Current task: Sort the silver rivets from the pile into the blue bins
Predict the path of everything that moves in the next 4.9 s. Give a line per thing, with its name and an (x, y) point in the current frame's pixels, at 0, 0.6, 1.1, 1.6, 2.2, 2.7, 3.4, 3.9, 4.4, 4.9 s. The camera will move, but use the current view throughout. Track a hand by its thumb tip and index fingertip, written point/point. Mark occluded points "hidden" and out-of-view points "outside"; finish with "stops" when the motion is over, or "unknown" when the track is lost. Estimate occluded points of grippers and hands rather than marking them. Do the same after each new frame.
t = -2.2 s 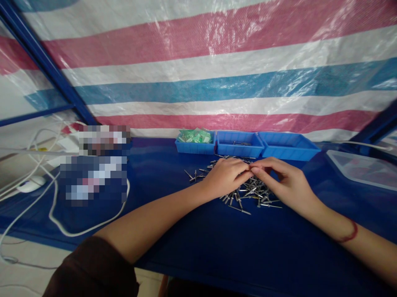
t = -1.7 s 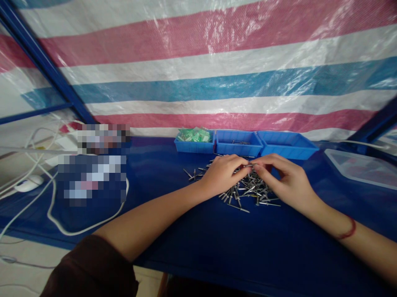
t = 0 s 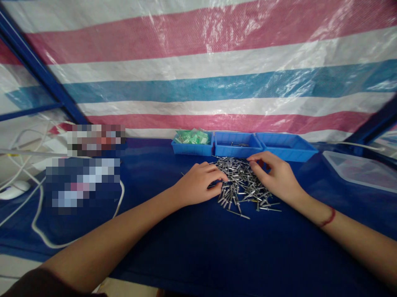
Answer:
silver rivet: hidden hidden hidden hidden (237, 170) (239, 173) (237, 171) (243, 155) hidden hidden
left hand: (221, 183)/(228, 183) (229, 184)/(232, 181) (230, 180)/(231, 180) (236, 184)/(232, 184) (233, 168)/(234, 170) (241, 177)/(241, 178) (236, 174)/(236, 174) (229, 164)/(230, 158) (217, 159)/(221, 158) (236, 178)/(236, 179)
right hand: (250, 162)/(247, 161) (251, 163)/(247, 163) (252, 163)/(247, 163) (251, 164)/(247, 164) (241, 177)/(240, 172) (243, 175)/(241, 175) (244, 174)/(238, 170) (248, 161)/(246, 164) (248, 146)/(248, 145) (260, 161)/(258, 154)

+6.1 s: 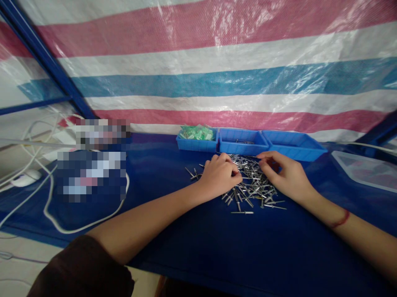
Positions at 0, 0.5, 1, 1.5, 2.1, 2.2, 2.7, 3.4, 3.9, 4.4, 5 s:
silver rivet: hidden hidden hidden hidden hidden hidden hidden hidden (243, 169) (248, 170) (250, 172)
left hand: (240, 175)/(238, 177) (245, 180)/(242, 180) (248, 181)/(246, 180) (248, 181)/(244, 184) (243, 177)/(243, 176) (242, 177)/(242, 175) (247, 181)/(244, 179) (242, 182)/(241, 181) (241, 168)/(239, 172) (248, 172)/(249, 165) (249, 172)/(249, 172)
right hand: (261, 163)/(257, 158) (261, 163)/(258, 159) (260, 164)/(257, 158) (261, 164)/(257, 158) (261, 165)/(257, 160) (261, 165)/(257, 160) (261, 165)/(257, 160) (257, 168)/(252, 165) (252, 176)/(249, 178) stops

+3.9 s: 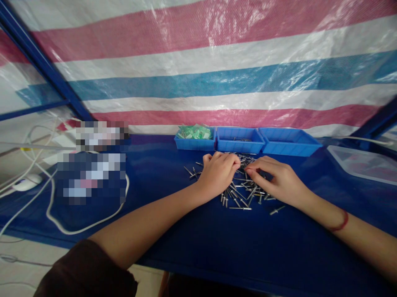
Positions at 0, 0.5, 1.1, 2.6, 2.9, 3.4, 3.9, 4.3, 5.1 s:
silver rivet: hidden hidden hidden hidden (244, 170) (245, 170) (245, 173) (250, 151) hidden
left hand: (238, 165)/(237, 169) (245, 169)/(246, 162) (245, 169)/(246, 168) (246, 183)/(243, 186) (241, 170)/(241, 172) (244, 174)/(243, 174) (244, 175)/(243, 174) (240, 166)/(241, 155) (222, 159)/(229, 158)
right hand: (249, 173)/(246, 174) (249, 174)/(244, 172) (248, 173)/(246, 173) (255, 162)/(255, 156) (250, 175)/(246, 170) (249, 173)/(247, 173) (251, 173)/(244, 170) (256, 155)/(251, 156) (247, 163)/(243, 163)

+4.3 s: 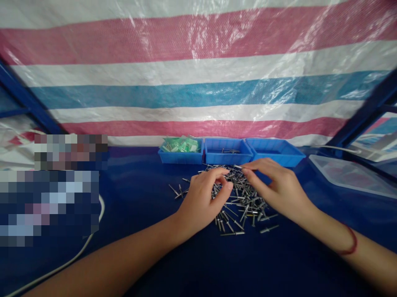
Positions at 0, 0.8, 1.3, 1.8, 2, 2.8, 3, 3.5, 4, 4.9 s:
silver rivet: hidden hidden hidden hidden (219, 196) (226, 192) (226, 191) (229, 190) (235, 157) hidden
left hand: (230, 185)/(230, 173) (210, 176)/(218, 175) (212, 188)/(219, 191) (211, 190)/(222, 191) (217, 196)/(219, 195) (224, 191)/(226, 188) (224, 191)/(226, 188) (223, 190)/(226, 191) (214, 183)/(221, 173) (227, 200)/(225, 200)
right hand: (246, 172)/(241, 173) (237, 180)/(233, 179) (237, 178)/(232, 178) (237, 182)/(230, 182) (236, 183)/(230, 184) (231, 196)/(227, 200) (231, 197)/(228, 203) (235, 190)/(234, 189) (239, 159)/(241, 165) (234, 186)/(230, 182)

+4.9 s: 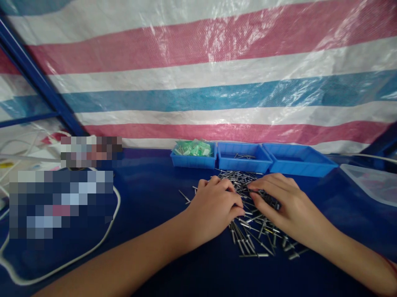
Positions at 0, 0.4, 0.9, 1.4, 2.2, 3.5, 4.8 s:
left hand: (245, 211)/(242, 210) (246, 203)/(244, 204) (248, 206)/(250, 200) (252, 207)/(254, 206) (246, 202)/(248, 203) (273, 205)/(271, 198) (262, 195)/(262, 196)
right hand: (254, 196)/(248, 190) (253, 206)/(249, 200) (252, 211)/(246, 209) (254, 215)/(246, 208) (256, 213)/(261, 215) (272, 176)/(265, 177) (266, 192)/(259, 192)

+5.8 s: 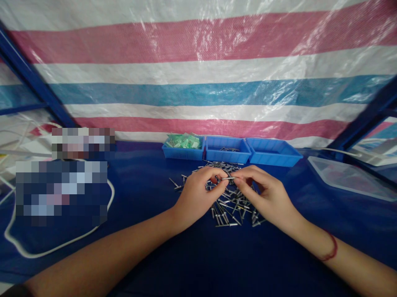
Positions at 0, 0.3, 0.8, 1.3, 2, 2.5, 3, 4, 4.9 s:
silver rivet: hidden hidden hidden hidden hidden hidden hidden (234, 177) (237, 155)
silver rivet: (227, 225) (227, 225) (227, 225) (227, 225) (227, 225) (227, 225) (230, 241) (227, 250) (227, 250)
left hand: (226, 181)/(227, 181) (226, 178)/(228, 169) (206, 167)/(212, 164) (218, 180)/(224, 178) (227, 187)/(229, 188) (225, 188)/(227, 192) (223, 191)/(220, 198) (232, 180)/(233, 182) (230, 189)/(235, 181)
right hand: (237, 181)/(231, 178) (238, 177)/(231, 177) (228, 139)/(227, 140) (248, 164)/(245, 165) (245, 170)/(240, 171) (244, 171)/(239, 171) (243, 171)/(239, 171) (236, 181)/(234, 176) (239, 158)/(236, 159)

